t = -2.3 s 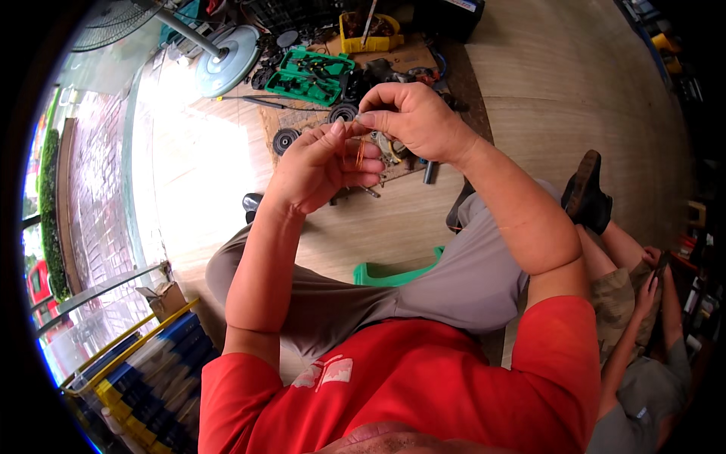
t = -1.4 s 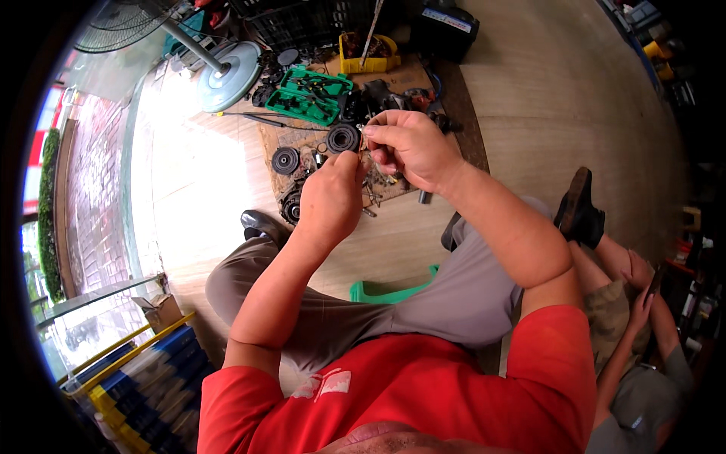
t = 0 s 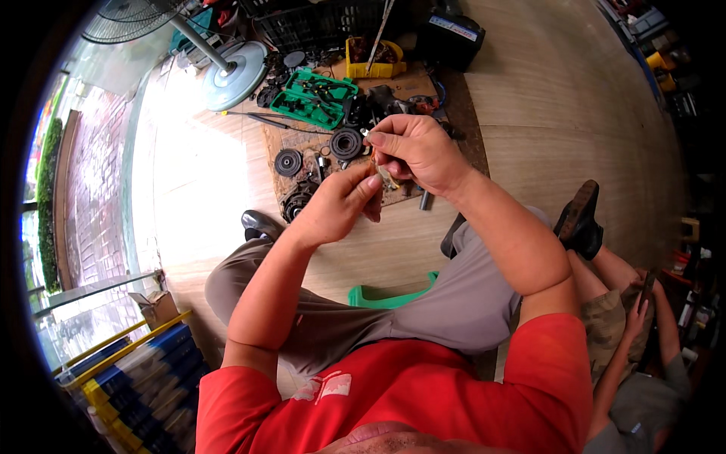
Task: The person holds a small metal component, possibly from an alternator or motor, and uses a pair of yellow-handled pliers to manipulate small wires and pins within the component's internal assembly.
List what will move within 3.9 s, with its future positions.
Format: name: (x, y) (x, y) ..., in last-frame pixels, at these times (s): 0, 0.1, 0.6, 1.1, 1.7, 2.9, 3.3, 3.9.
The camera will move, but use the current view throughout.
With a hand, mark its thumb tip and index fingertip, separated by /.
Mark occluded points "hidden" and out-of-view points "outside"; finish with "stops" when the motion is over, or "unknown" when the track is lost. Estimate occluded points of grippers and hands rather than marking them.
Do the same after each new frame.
thin copper wire bundle: (374, 157) (374, 156) (373, 161) (375, 162) (375, 156) (342, 148) (345, 152) (367, 163)
left hand: (377, 172)/(381, 190) (363, 164)/(376, 171) (376, 174)/(376, 165) (377, 178)/(382, 191) (363, 169)/(384, 184) (345, 147)/(349, 160) (347, 150)/(339, 158) (366, 182)/(356, 177)
right hand: (373, 135)/(368, 143) (374, 135)/(371, 142) (368, 143)/(370, 150) (370, 138)/(371, 145) (377, 129)/(375, 137) (361, 167)/(350, 160) (375, 164)/(375, 157) (382, 162)/(383, 154)

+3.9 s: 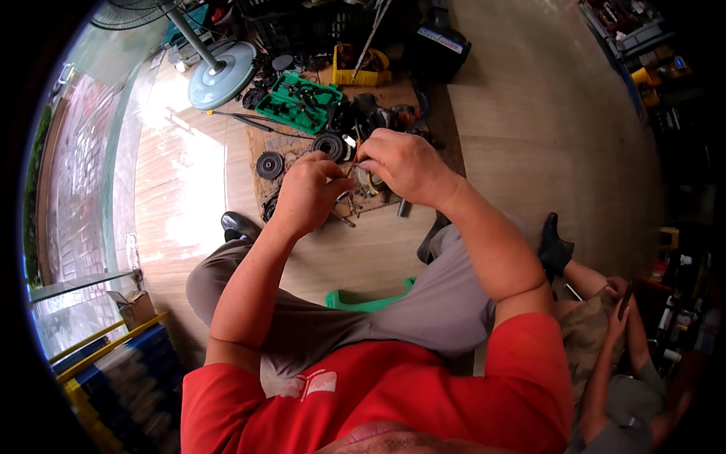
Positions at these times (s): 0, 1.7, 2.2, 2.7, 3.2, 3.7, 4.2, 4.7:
left hand: (350, 185)/(340, 180) (349, 185)/(348, 184) (349, 182)/(349, 180) (343, 173)/(343, 173) (353, 185)/(353, 182) (345, 176)/(347, 186) (334, 160)/(338, 167) (341, 181)/(340, 181)
right hand: (366, 165)/(368, 158) (367, 179)/(364, 170) (365, 176)/(368, 171) (365, 171)/(369, 166) (367, 165)/(367, 161) (357, 163)/(357, 157) (356, 163)/(358, 158) (354, 180)/(358, 175)

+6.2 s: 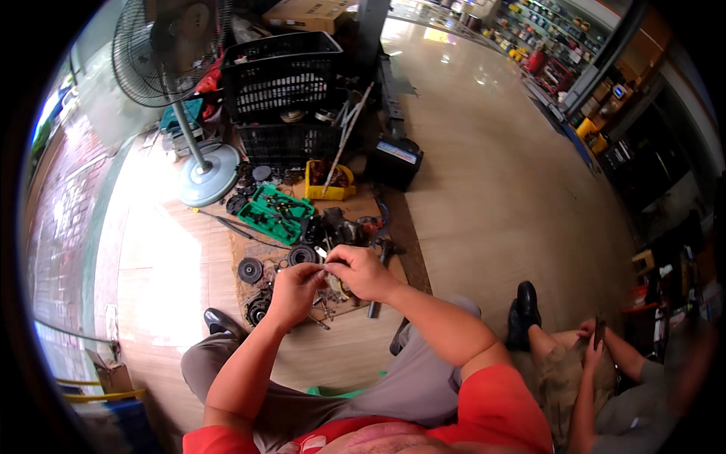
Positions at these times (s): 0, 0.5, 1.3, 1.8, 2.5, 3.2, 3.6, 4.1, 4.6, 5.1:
thin copper wire bundle: (323, 267) (335, 269) (338, 268) (338, 266) (338, 266) (340, 265) (338, 265) (338, 264) stops
left hand: (323, 272)/(325, 273) (330, 273)/(334, 279) (331, 269)/(339, 280) (335, 274)/(334, 270) (333, 277)/(330, 278) (337, 272)/(339, 277) (337, 273)/(338, 278) (334, 271)/(333, 274) (336, 272)/(333, 271) (330, 272)/(327, 269)
right hand: (329, 267)/(329, 264) (339, 265)/(338, 263) (340, 267)/(340, 267) (340, 259)/(340, 260) stops

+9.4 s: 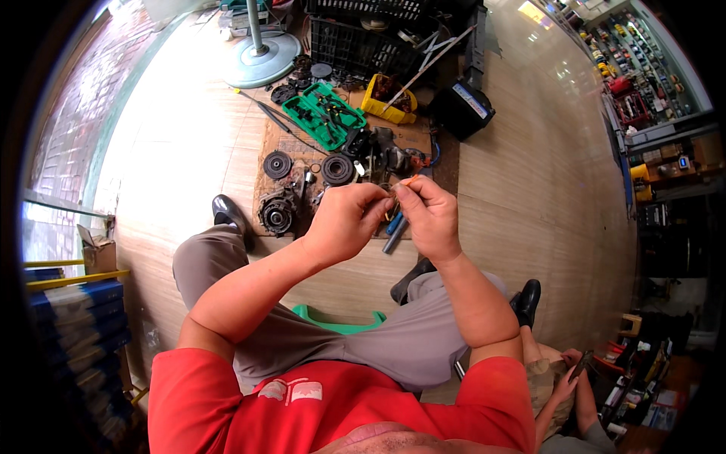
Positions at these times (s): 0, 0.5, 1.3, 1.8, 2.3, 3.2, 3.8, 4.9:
left hand: (388, 200)/(385, 200) (387, 205)/(385, 209) (385, 204)/(380, 200) (394, 200)/(394, 217) (387, 204)/(382, 197) (387, 203)/(379, 205) (386, 199)/(380, 198) (393, 206)/(392, 215)

